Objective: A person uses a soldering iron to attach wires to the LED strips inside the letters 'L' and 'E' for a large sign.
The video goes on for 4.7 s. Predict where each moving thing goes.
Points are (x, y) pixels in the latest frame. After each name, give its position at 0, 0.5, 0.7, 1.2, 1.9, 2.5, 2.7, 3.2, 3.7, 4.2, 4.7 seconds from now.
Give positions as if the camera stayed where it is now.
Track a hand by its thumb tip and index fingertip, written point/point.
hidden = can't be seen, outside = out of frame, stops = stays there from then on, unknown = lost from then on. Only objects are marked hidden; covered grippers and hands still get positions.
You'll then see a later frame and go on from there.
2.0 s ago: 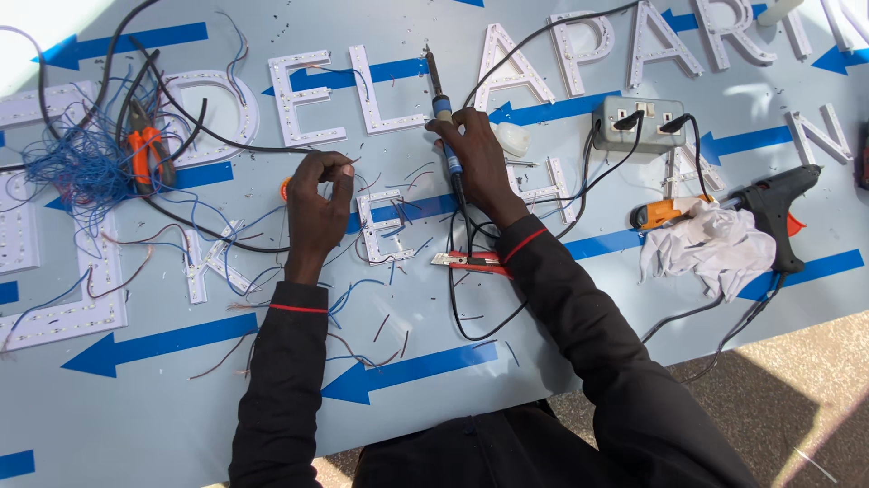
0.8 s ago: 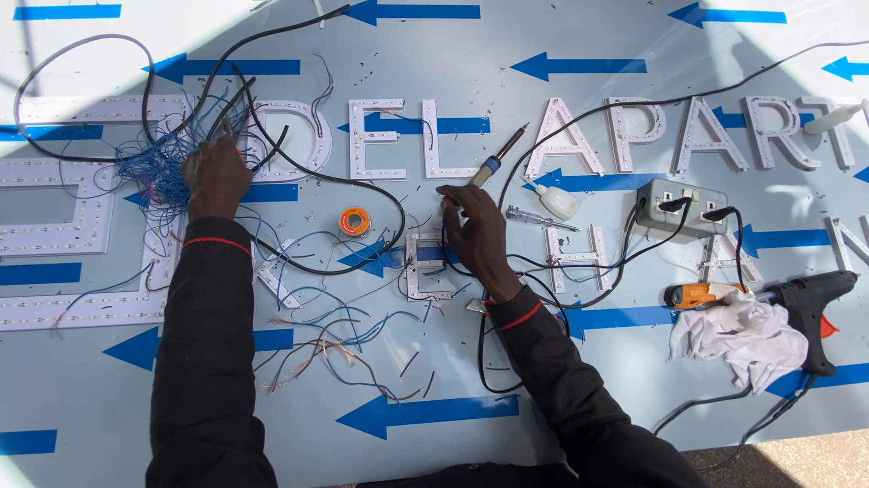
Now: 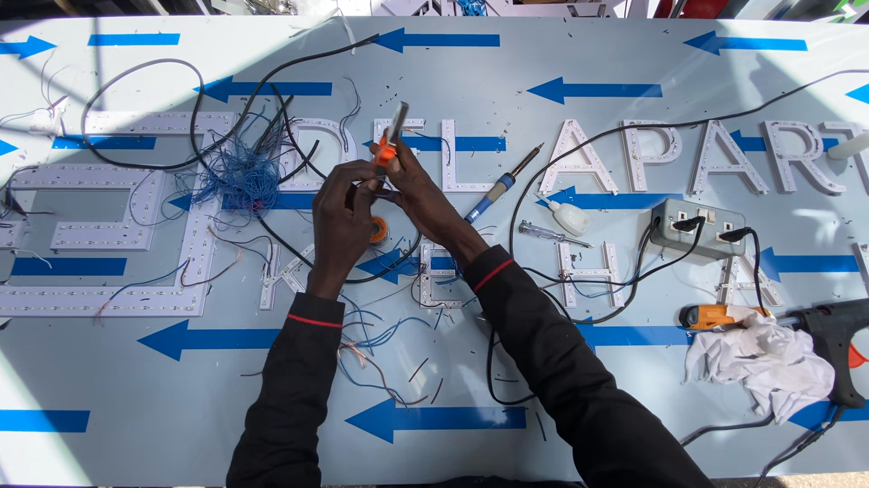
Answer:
blue-handled soldering iron: (506, 180) (506, 180) (506, 180) (506, 180) (506, 180) (506, 180) (506, 180) (534, 174) (525, 206) (510, 194) (504, 191)
orange-handled pliers: (388, 146) (463, 198) (469, 204) (479, 224) (485, 266) (450, 304) (459, 311) stops
short thin jumper wire: hidden (415, 194) (449, 193) (449, 204) (428, 201) (450, 146) (450, 151) (452, 163) (453, 173) stops
left hand: (370, 176)/(375, 175) (408, 194)/(412, 192) (440, 196)/(442, 189) (434, 209)/(442, 201) (419, 197)/(429, 199) (437, 158)/(440, 159) (435, 162)/(444, 161) (438, 158)/(446, 166) (435, 165)/(445, 173) (443, 165)/(453, 172) (446, 168)/(458, 170)
right hand: (391, 159)/(383, 132) (442, 203)/(432, 189) (446, 231)/(445, 193) (454, 238)/(463, 211) (487, 292)/(478, 250) (451, 322)/(443, 287) (479, 260)/(471, 228) (538, 212)/(550, 208) (554, 230)/(551, 225) (537, 217)/(533, 212) (531, 214)/(528, 211)

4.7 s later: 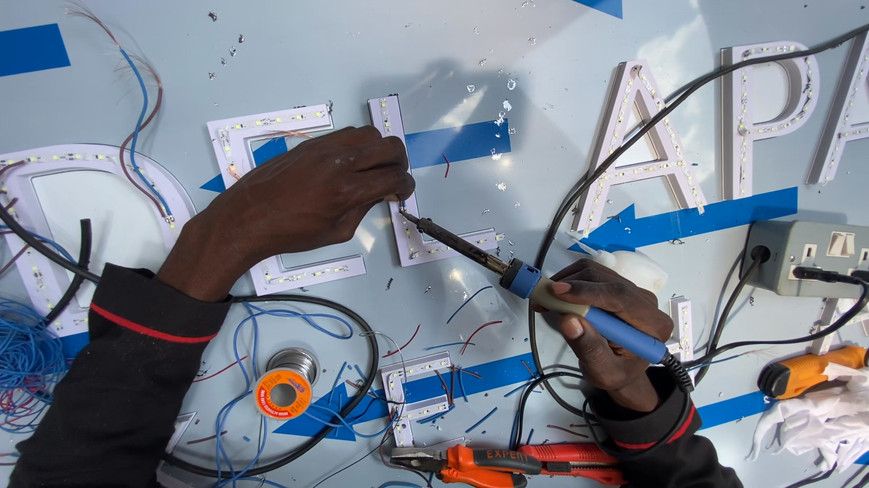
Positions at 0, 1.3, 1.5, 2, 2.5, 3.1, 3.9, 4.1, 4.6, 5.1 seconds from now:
blue-handled soldering iron: (520, 278) (529, 278) (520, 278) (521, 278) (545, 272) (546, 270) (581, 210) (561, 206) stops
short thin jumper wire: (402, 205) (402, 204) (402, 205) (403, 205) (404, 205) (405, 205) (403, 203) (402, 204) (404, 204) (387, 194)
right hand: (572, 314)/(560, 291) (577, 325)/(567, 290) (566, 323)/(557, 290) (567, 322)/(558, 290) (600, 314)/(592, 284) (600, 313)/(592, 284) (563, 272)/(572, 252) (552, 267)/(556, 247) (559, 274)/(566, 245) (563, 267)/(565, 246)

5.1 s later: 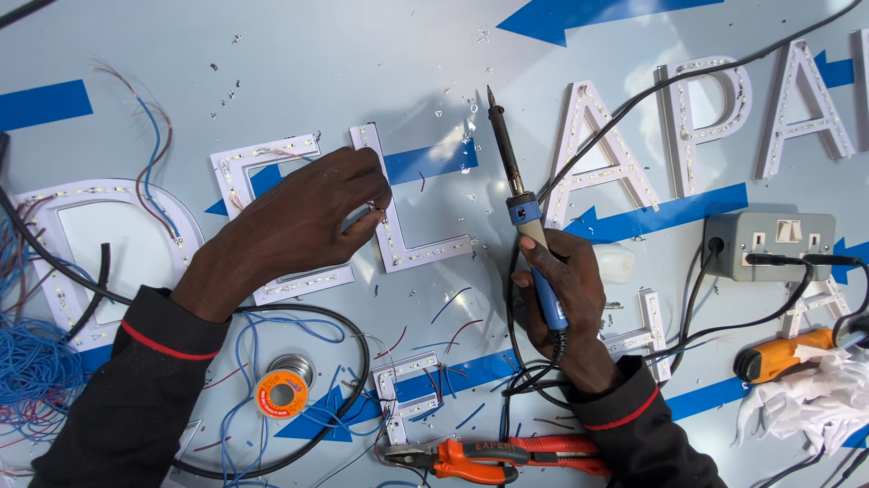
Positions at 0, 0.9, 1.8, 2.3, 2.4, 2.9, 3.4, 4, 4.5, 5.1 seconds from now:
blue-handled soldering iron: (523, 209) (646, 302) (816, 422) (692, 427) (701, 437) outside outside (496, 436) (538, 403) (611, 397)
orange-handled pliers: (449, 458) (449, 458) (449, 458) (449, 458) (449, 458) (451, 467) outside outside (524, 469) (586, 431)
red utility knife: (546, 449) (546, 449) (546, 449) (546, 449) (546, 449) (546, 449) (546, 449) (546, 449) (546, 449) (682, 483)
short thin jumper wire: (369, 206) (361, 165) stops
left hand: (379, 213)/(381, 211) (475, 253)/(456, 201) (380, 383)/(380, 372) outside/(332, 472) outside/(361, 470) (432, 468)/(437, 444) outside outside/(411, 484) (368, 421)/(363, 401) (353, 392)/(355, 382)
right hand: (532, 264)/(528, 242) (670, 373)/(645, 334) outside/(837, 444) (749, 468)/(729, 428) (753, 484)/(732, 436) outside outside outside (530, 451)/(528, 450) (573, 428)/(584, 432)

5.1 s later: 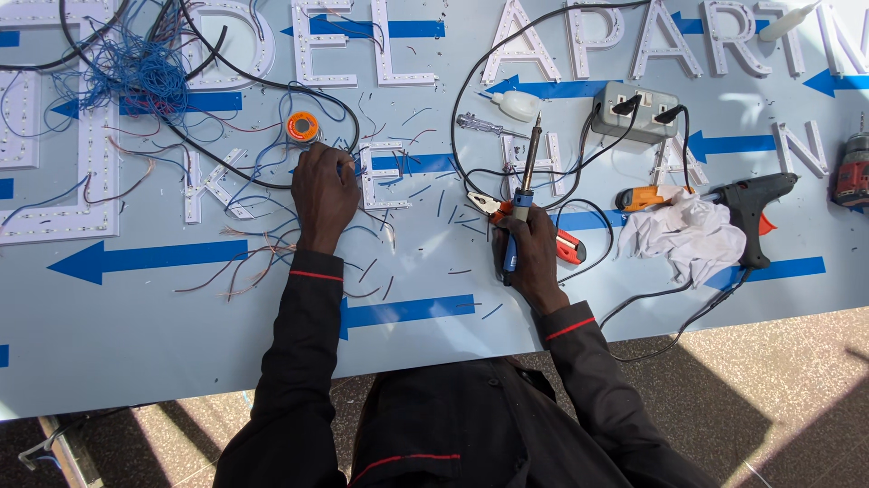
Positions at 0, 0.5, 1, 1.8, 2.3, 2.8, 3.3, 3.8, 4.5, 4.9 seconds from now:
blue-handled soldering iron: (523, 199) (508, 191) (458, 182) (458, 126) (454, 45) (445, 38) (446, 39) (446, 39) (446, 39) (435, 45)
red utility knife: (563, 245) (547, 238) stops
short thin wire piece: hidden hidden (371, 210) (461, 169) (475, 125) (514, 149) (607, 186) (737, 202) (578, 207) (403, 174)
left hand: (346, 165)/(349, 161) (306, 177)/(308, 160) (372, 210)/(378, 199) (460, 171)/(444, 144) (468, 90)/(456, 74) (474, 94)/(463, 70) (578, 132)/(589, 103) (627, 138)/(666, 90) (489, 179)/(496, 166) (399, 183)/(400, 173)
right hand: (498, 235)/(502, 222) (487, 232)/(489, 217) (432, 227)/(434, 203) (474, 192)/(467, 148) (471, 131)/(473, 95) (515, 160)/(511, 140) (615, 192)/(606, 178) (745, 211)/(737, 198) (591, 216)/(579, 203) (462, 103)/(437, 91)

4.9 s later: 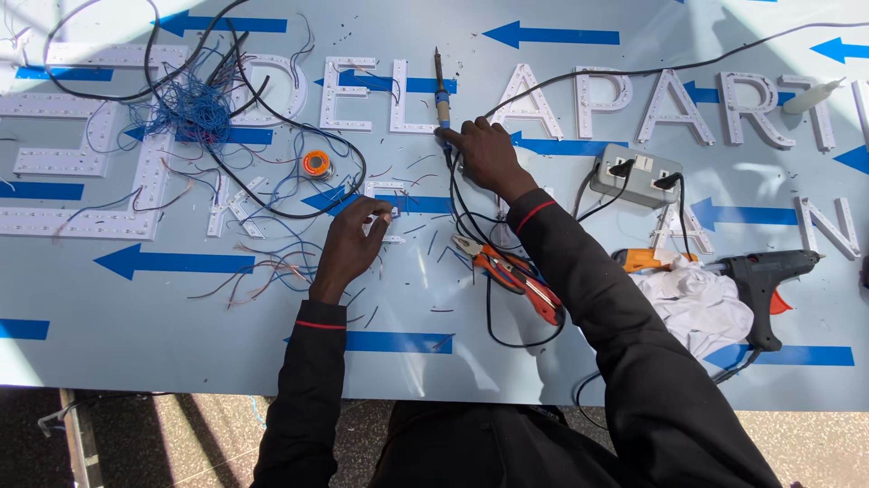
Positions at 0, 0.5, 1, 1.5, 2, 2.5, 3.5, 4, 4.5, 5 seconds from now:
blue-handled soldering iron: (443, 98) (484, 94) (558, 195) (482, 188) (439, 131) (454, 93) (454, 100) stops
orange-handled pliers: (487, 256) (487, 256) (487, 256) (468, 247) (485, 255) stops
short thin wire piece: (395, 209) (382, 196) (458, 247) (395, 212) (304, 201) (305, 225) (381, 189) (440, 232) (479, 246) (404, 241)
left hand: (389, 217)/(393, 208) (375, 197)/(385, 193) (449, 248)/(463, 241) (388, 215)/(399, 208) (296, 198)/(303, 191) (295, 227)/(303, 217) (377, 202)/(380, 185) (434, 234)/(438, 226) (473, 245)/(474, 240) (402, 241)/(405, 243)
right hand: (464, 150)/(442, 138) (484, 138)/(485, 127) (598, 222)/(568, 224) (531, 213)/(501, 198) (434, 172)/(436, 155) (476, 138)/(454, 101) (390, 187)/(386, 187) (444, 233)/(439, 229) (488, 245)/(477, 246) (414, 242)/(405, 244)

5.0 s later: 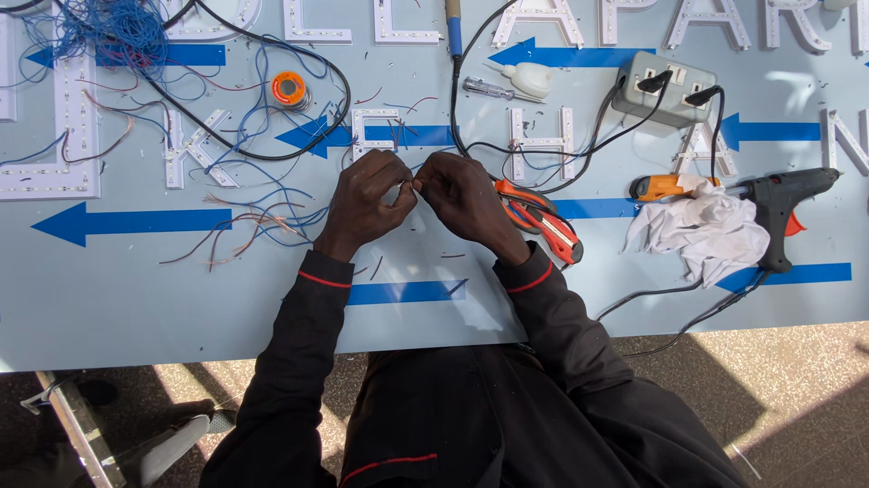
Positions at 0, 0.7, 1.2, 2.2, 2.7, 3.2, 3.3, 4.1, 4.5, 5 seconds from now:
short thin wire piece: (413, 182) (339, 193) (327, 192) (364, 203) (362, 212) (380, 205) (372, 202) (327, 182) (303, 187) (310, 195)
left hand: (409, 181)/(413, 184) (296, 169)/(302, 156) (326, 196)/(328, 194) (222, 137)/(226, 141) (330, 213)/(328, 198) (309, 191)/(312, 192) (301, 180)/(304, 181) (323, 178)/(333, 178) (289, 187)/(292, 173) (299, 192)/(308, 178)
right hand: (425, 183)/(416, 186) (344, 201)/(342, 195) (324, 199)/(324, 189) (371, 207)/(368, 207) (363, 214)/(367, 193) (386, 207)/(388, 202) (380, 207)/(381, 201) (321, 185)/(315, 175) (311, 187)/(305, 177) (315, 199)/(307, 189)

